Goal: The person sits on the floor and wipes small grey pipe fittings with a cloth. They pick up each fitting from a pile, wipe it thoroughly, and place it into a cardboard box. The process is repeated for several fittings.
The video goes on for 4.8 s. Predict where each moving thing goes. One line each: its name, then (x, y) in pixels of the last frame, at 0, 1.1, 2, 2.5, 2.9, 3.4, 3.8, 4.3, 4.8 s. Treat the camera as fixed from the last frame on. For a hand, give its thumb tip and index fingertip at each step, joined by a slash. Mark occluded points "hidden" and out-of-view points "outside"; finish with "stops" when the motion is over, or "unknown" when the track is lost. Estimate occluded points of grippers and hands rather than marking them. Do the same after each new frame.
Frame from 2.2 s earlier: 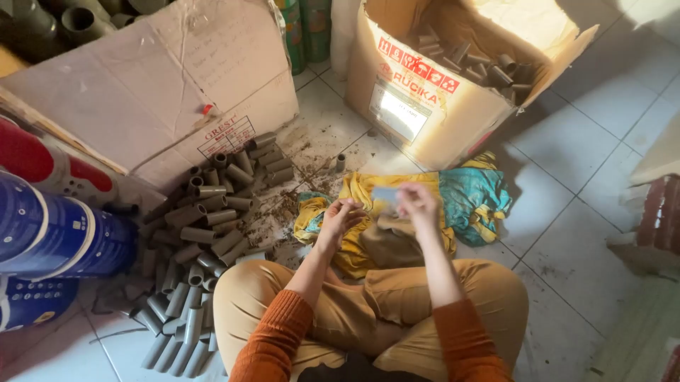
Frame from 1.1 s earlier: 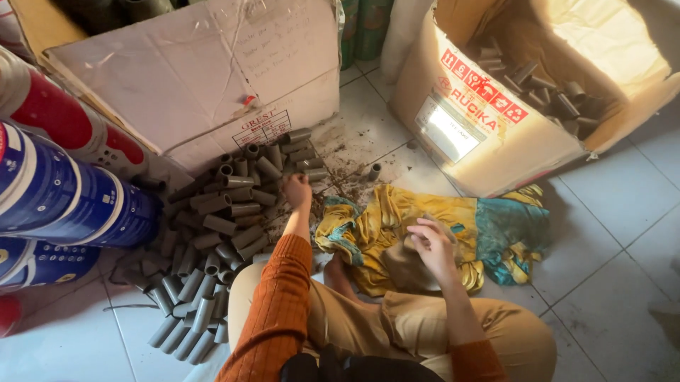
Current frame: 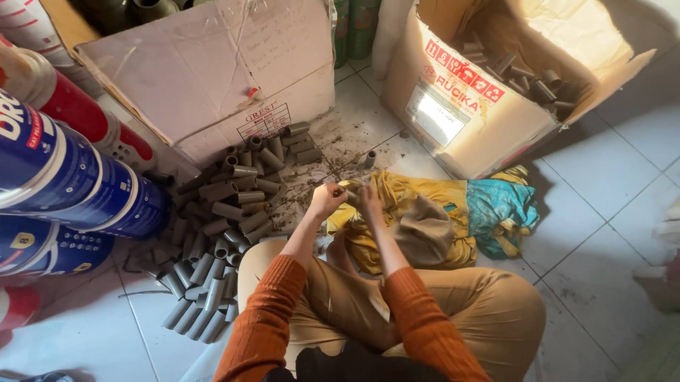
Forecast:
short grey pipe fitting: (348, 196) (367, 192) (329, 174) (349, 203) (367, 201) (365, 199) (375, 199) (377, 203) (381, 205)
small grey-brown cloth: (423, 231) (423, 231) (423, 231) (420, 238) (415, 234) (403, 226) (418, 233) (412, 227) (412, 231)
left hand: (350, 195)/(345, 196) (368, 198)/(361, 205) (335, 180)/(317, 167) (353, 210)/(353, 199) (369, 201)/(365, 188) (354, 188)/(353, 185) (359, 189)/(365, 191) (366, 192)/(369, 194) (370, 191)/(373, 194)
right hand: (355, 195)/(356, 192) (384, 179)/(382, 179) (343, 209)/(351, 192) (425, 209)/(433, 213) (429, 203)/(425, 204) (409, 204)/(408, 205) (429, 200)/(429, 212) (419, 211)/(425, 208) (430, 206)/(425, 203)

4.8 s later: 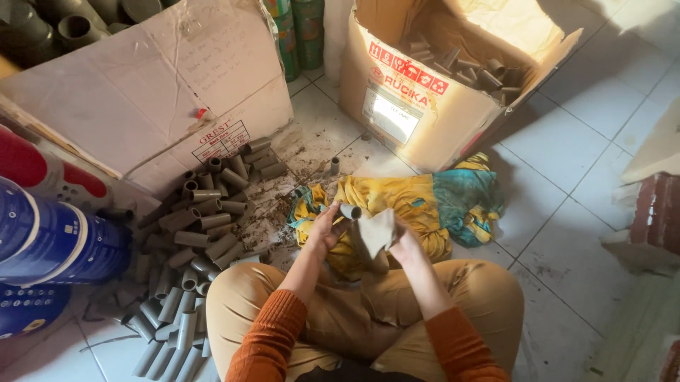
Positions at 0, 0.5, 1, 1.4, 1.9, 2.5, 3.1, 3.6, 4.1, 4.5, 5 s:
short grey pipe fitting: (350, 212) (350, 215) (353, 211) (356, 210) (349, 206) (369, 215) (353, 220) (319, 200) (352, 219) (359, 215) (358, 218)
small grey-brown cloth: (374, 236) (360, 239) (354, 249) (354, 249) (368, 225) (372, 239) (361, 252) (364, 237) (365, 238) stops
left hand: (337, 200)/(341, 203) (354, 213)/(347, 203) (356, 210)/(351, 195) (363, 211)/(361, 207) (347, 202)/(348, 206) (360, 212)/(360, 212) (355, 210)/(351, 193) (316, 197)/(306, 198) (357, 217)/(353, 214) (371, 218)/(365, 210) (358, 209)/(359, 212)
right hand: (396, 207)/(391, 205) (369, 237)/(365, 240) (358, 242)/(356, 230) (366, 237)/(363, 232) (372, 217)/(373, 198) (388, 204)/(379, 206) (360, 247)/(365, 240) (369, 230)/(370, 227) (361, 219)/(362, 209) (377, 213)/(376, 215) (361, 222)/(360, 208)

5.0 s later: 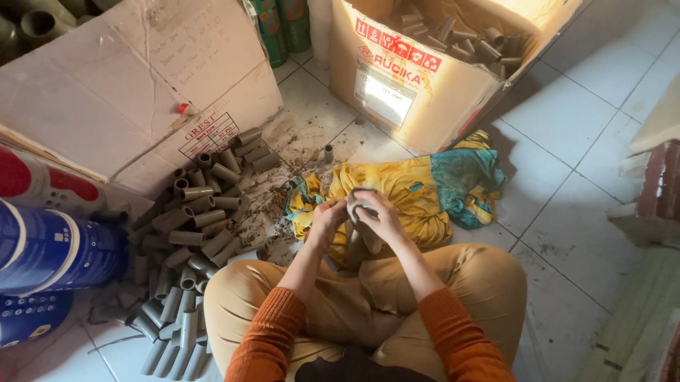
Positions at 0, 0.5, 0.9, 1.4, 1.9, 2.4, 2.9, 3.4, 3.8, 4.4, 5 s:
short grey pipe fitting: (352, 206) (355, 200) (370, 205) (363, 199) (350, 198) (352, 200) (370, 206) (354, 203) (352, 203) (357, 198) (373, 210)
small grey-brown cloth: (362, 228) (363, 226) (376, 226) (379, 220) (360, 231) (364, 225) (379, 224) (363, 227) (366, 213) (389, 208) (380, 231)
left hand: (351, 197)/(352, 200) (360, 205)/(352, 192) (369, 216)/(365, 197) (359, 206)/(346, 189) (359, 201)/(349, 191) (357, 200)/(349, 194) (369, 218)/(357, 201) (362, 209)/(349, 206) (354, 197)/(345, 204) (355, 201)/(345, 201) (369, 222)/(364, 199)
right hand: (354, 210)/(353, 196) (363, 207)/(361, 197) (395, 185)/(390, 189) (409, 171)/(405, 182) (362, 196)/(361, 186) (362, 204)/(358, 183) (402, 190)/(396, 190) (376, 192)/(370, 196) (365, 193)/(370, 188) (414, 169)/(407, 168) (370, 192)/(376, 196)

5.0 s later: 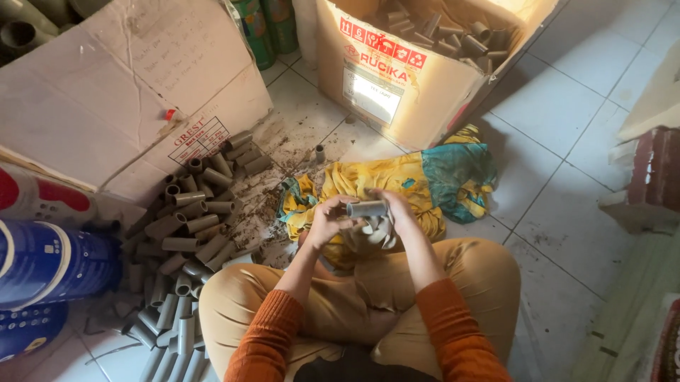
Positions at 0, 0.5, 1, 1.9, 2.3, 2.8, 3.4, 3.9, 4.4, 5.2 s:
short grey pipe fitting: (367, 209) (348, 210) (365, 219) (359, 204) (365, 214) (352, 202) (366, 214) (334, 195) (344, 199) (354, 205)
small grey-brown cloth: (375, 229) (354, 210) (372, 213) (366, 210) (372, 215) (366, 228) (373, 227) (359, 232) (359, 233) (374, 223)
left hand: (363, 221)/(357, 198) (344, 197)/(349, 197) (366, 211)/(373, 204) (362, 208)/(359, 197) (371, 220)/(368, 206) (355, 202)/(353, 193) (369, 227)/(367, 216) (327, 188)/(324, 179) (339, 194)/(335, 182) (359, 219)/(351, 189)
right hand: (363, 191)/(370, 194) (340, 214)/(352, 179) (382, 182)/(376, 189) (375, 186)/(370, 179) (382, 185)/(383, 187) (357, 204)/(356, 192) (373, 188)/(373, 188) (343, 226)/(344, 212) (355, 218)/(351, 210) (377, 187)/(370, 181)

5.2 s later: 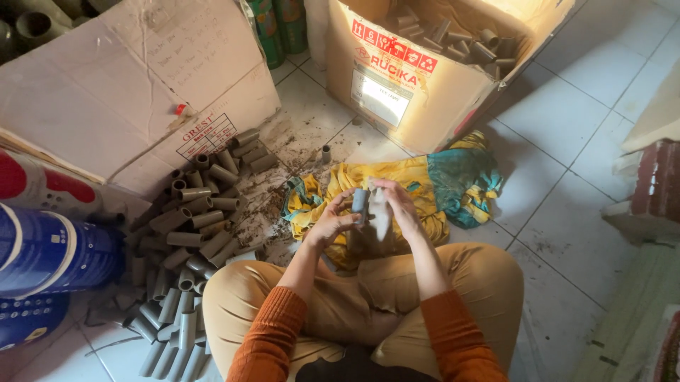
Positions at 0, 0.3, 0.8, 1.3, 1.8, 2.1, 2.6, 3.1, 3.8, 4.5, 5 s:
short grey pipe fitting: (359, 204) (357, 203) (362, 212) (353, 209) (362, 220) (372, 210) (355, 206) (364, 206) (346, 205) (376, 211) (355, 199)
small grey-brown cloth: (378, 222) (371, 219) (374, 221) (367, 218) (372, 223) (386, 214) (366, 218) (390, 219) (357, 219) (393, 212) (383, 214)
left hand: (364, 218)/(356, 188) (362, 219)/(355, 191) (365, 225)/(361, 196) (363, 216)/(361, 199) (371, 218)/(369, 208) (374, 224)/(368, 198) (358, 210)/(357, 196) (368, 215)/(361, 196) (361, 217)/(352, 200) (376, 221)/(371, 199) (351, 199)/(344, 178)
right hand: (382, 186)/(375, 181) (360, 213)/(367, 186) (373, 203)/(373, 195) (363, 213)/(362, 188) (371, 196)/(373, 192) (410, 183)/(409, 180) (349, 209)/(367, 195) (421, 174)/(397, 177) (355, 199)/(348, 186) (408, 178)/(404, 181) (403, 175)/(406, 174)

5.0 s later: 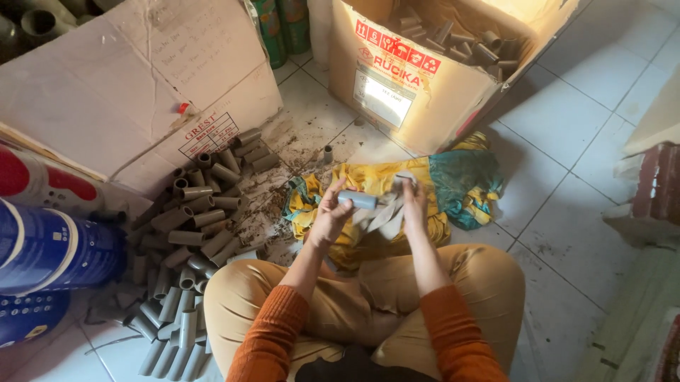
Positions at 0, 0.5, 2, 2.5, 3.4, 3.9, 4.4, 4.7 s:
short grey pipe fitting: (266, 163) (266, 163) (266, 163) (258, 172) (300, 178) (307, 178) (322, 184) (313, 185)
small grey-brown cloth: (385, 215) (372, 233) (370, 219) (376, 224) stops
left hand: (353, 200)/(345, 178) (329, 188)/(341, 177) (246, 157)/(243, 157) (244, 163)/(248, 162) (283, 186)/(278, 185) (284, 186)/(279, 192) (311, 193)/(310, 186) (311, 186)/(307, 190)
right hand: (405, 176)/(408, 176) (371, 193)/(370, 181) (370, 229)/(373, 198) (325, 222)/(329, 209) (338, 164)/(345, 163) (325, 167)/(337, 166) (315, 171)/(325, 164) (305, 184)/(310, 183)

